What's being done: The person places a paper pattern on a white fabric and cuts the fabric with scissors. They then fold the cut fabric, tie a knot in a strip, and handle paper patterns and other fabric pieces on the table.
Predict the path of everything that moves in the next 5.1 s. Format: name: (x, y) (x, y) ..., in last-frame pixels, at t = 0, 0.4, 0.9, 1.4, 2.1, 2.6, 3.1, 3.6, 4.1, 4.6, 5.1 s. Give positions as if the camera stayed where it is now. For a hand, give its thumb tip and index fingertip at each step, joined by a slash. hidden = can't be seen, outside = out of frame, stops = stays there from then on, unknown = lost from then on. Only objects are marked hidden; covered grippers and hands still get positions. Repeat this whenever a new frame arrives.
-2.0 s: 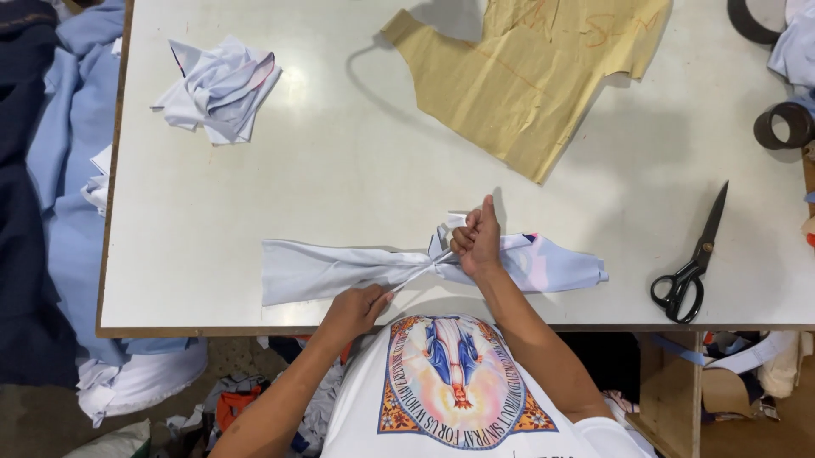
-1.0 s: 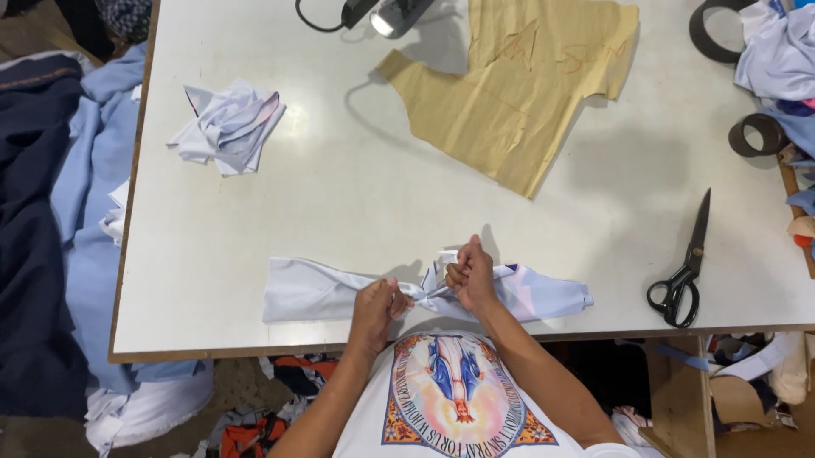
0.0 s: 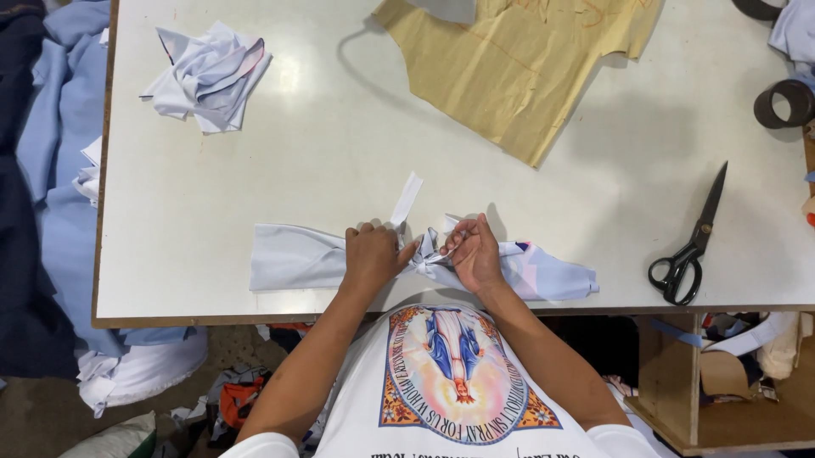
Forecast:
tied pale blue fabric bundle: (424, 261) (429, 262) (424, 261) (419, 262) (421, 256) (423, 258) (423, 260) (425, 264) (424, 266) (421, 266) (406, 264)
left hand: (415, 243)/(392, 251) (438, 246)/(442, 252) (418, 251)/(420, 256) (411, 249)/(407, 260) (418, 252)/(414, 214) (415, 251)/(417, 224) (415, 250)/(417, 228) (426, 260)/(420, 256) (421, 270)/(415, 271) (388, 293)/(376, 302) (383, 272)/(381, 242)
right hand: (483, 213)/(457, 226) (478, 213)/(452, 227) (470, 216)/(447, 227) (428, 244)/(419, 206) (426, 241)/(430, 233) (426, 244)/(431, 236) (425, 255)/(422, 249) (426, 253)/(421, 255) (425, 260)/(420, 260) (450, 247)/(449, 246) (419, 285)/(412, 242)

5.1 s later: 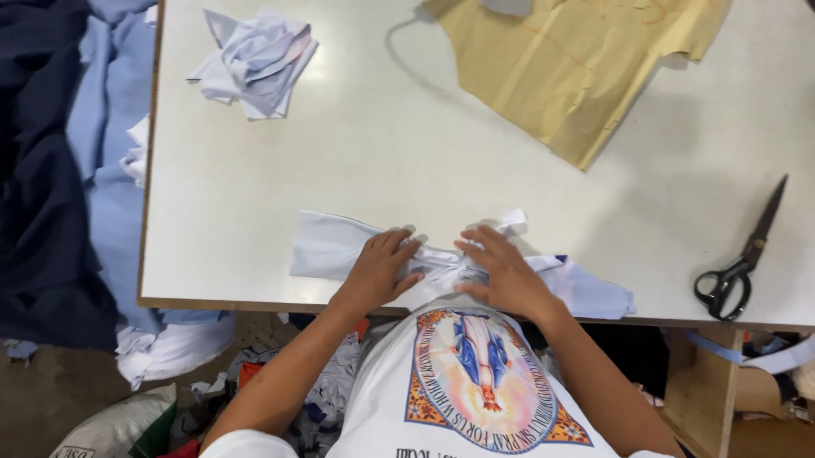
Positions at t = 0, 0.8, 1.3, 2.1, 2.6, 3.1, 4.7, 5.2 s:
tied pale blue fabric bundle: (446, 267) (428, 275) (462, 331) (654, 400) (711, 418) (735, 428) outside hidden
left hand: (423, 274)/(421, 244) (403, 275)/(438, 243) (418, 315)/(439, 307) (639, 272)/(654, 278) (711, 282)/(725, 285) (750, 263)/(759, 276) outside unknown
right hand: (458, 289)/(453, 245) (435, 284)/(443, 274) (488, 372)/(502, 372) outside outside outside outside unknown

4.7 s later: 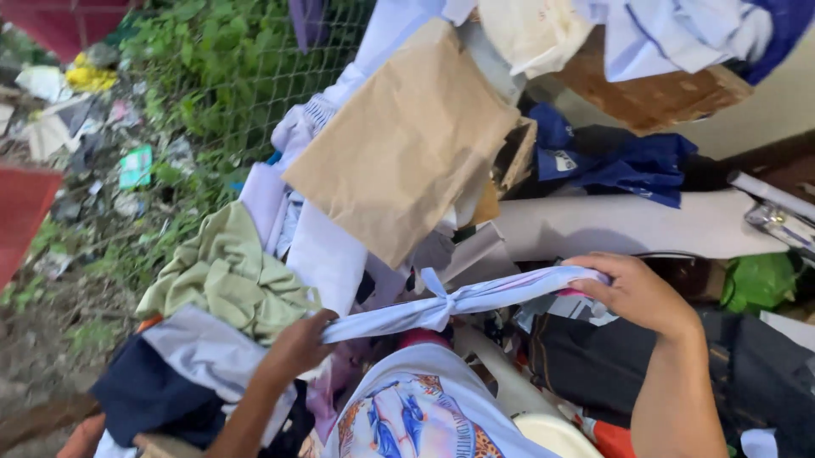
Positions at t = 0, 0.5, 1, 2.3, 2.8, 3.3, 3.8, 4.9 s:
large folded brown paper: (401, 140) (401, 140) (401, 140) (408, 52) (385, 121) hidden hidden hidden

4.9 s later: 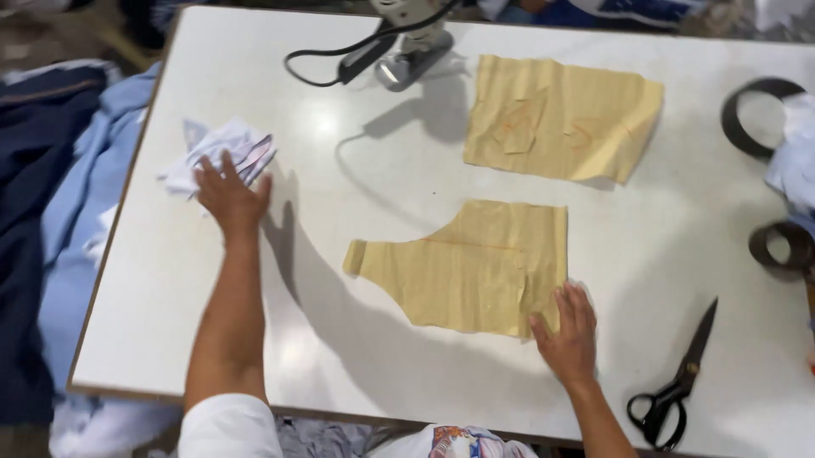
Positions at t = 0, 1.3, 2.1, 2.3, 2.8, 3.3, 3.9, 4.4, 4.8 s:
tan paper pattern with curved neck: (478, 270) (477, 269) (303, 311) (300, 300) (301, 296) (301, 296) (301, 296) (299, 292) (293, 296)
tan paper pattern marked S-M: (563, 121) (563, 121) (560, 249) (519, 275) (509, 280) (483, 283) (474, 276) (493, 287) (545, 299)
small tan paper pattern piece: (520, 123) (520, 123) (517, 260) (481, 291) (478, 303) (446, 302) (435, 295) (452, 280) (493, 291)
left hand: (271, 179)/(226, 154) (323, 411)/(312, 399) (312, 338)/(298, 323) (313, 321)/(295, 312) (450, 350)/(437, 326) (410, 324)/(403, 324) (397, 324)/(386, 310) (217, 368)/(207, 371) (211, 364)/(208, 363)
right hand: (533, 318)/(558, 294) (541, 204)/(559, 182) (527, 311)/(538, 280) (500, 346)/(508, 311) (604, 303)/(626, 284) (565, 322)/(578, 302) (530, 312)/(535, 292) (428, 361)/(434, 304) (484, 345)/(475, 318)

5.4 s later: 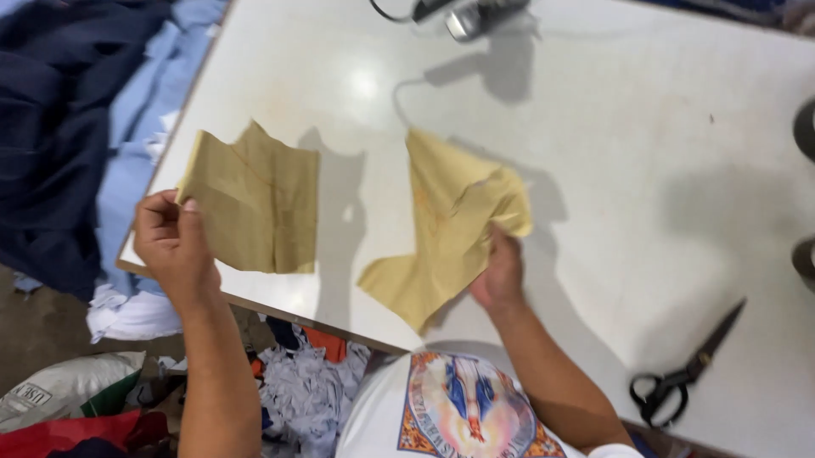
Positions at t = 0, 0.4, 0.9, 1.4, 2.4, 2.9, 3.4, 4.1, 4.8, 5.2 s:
tan paper pattern with curved neck: (252, 204) (320, 196) (522, 252) (655, 316) (479, 274) (491, 275) (509, 334) (492, 258) (492, 263) (484, 258)
tan paper pattern marked S-M: (452, 229) (506, 247) (390, 287) (537, 206) stops
left hand: (186, 204)/(178, 201) (291, 200)/(287, 193) (589, 288)/(586, 278) (565, 266)/(561, 252) (366, 269)/(360, 266) (383, 278)/(365, 251) (355, 307)/(357, 273) (326, 252)/(325, 243) (357, 259)/(349, 259) (347, 245)/(340, 245)
right hand: (492, 224)/(477, 209) (592, 303)/(591, 285) (590, 322)/(592, 311) (608, 340)/(606, 332) (650, 354)/(664, 343) (550, 334)/(572, 305) (724, 369)/(685, 350) (620, 262)/(638, 249) (600, 272)/(615, 259) (605, 271)/(618, 259)

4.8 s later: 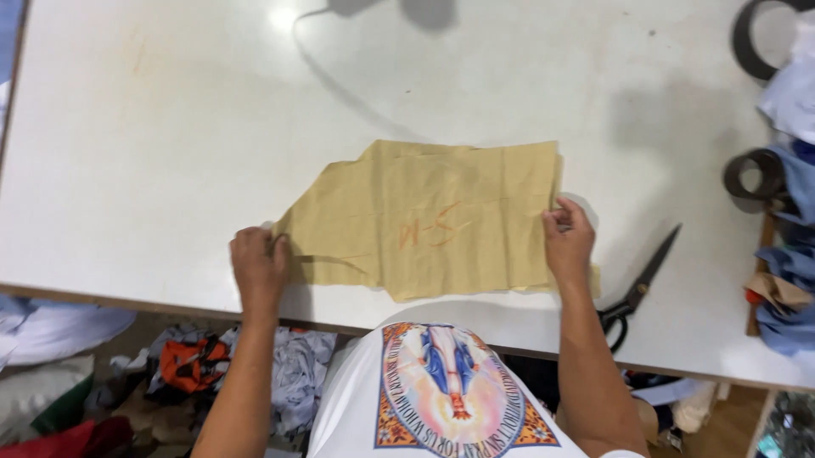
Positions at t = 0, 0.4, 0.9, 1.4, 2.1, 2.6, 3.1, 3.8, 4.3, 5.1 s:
tan paper pattern with curved neck: (433, 223) (425, 219) (430, 222) (435, 174) (396, 200) (393, 202) (386, 201) (379, 192) (342, 194) (342, 194)
tan paper pattern marked S-M: (337, 271) (337, 271) (337, 271) (409, 164) (396, 191) (390, 190) (388, 185) (384, 178) (352, 184) (352, 184)
small tan paper pattern piece: (595, 280) (595, 280) (595, 280) (595, 280) (595, 280) (595, 280) (595, 280) (595, 280) (595, 280) (522, 256)
left hand: (283, 239)/(274, 240) (267, 226)/(260, 226) (327, 209)/(302, 177) (305, 176)/(299, 162) (277, 232)/(287, 216) (344, 229)/(339, 201) (241, 187)/(225, 185) (228, 154)/(219, 132) (306, 203)/(310, 174) (407, 272)/(409, 247)
right hand: (544, 214)/(559, 199) (548, 214)/(561, 200) (546, 174)/(559, 151) (557, 138)/(560, 125) (512, 261)/(506, 253) (513, 265)/(508, 258) (493, 266)/(498, 239) (368, 251)/(382, 203) (342, 249)/(357, 202) (520, 269)/(528, 265)

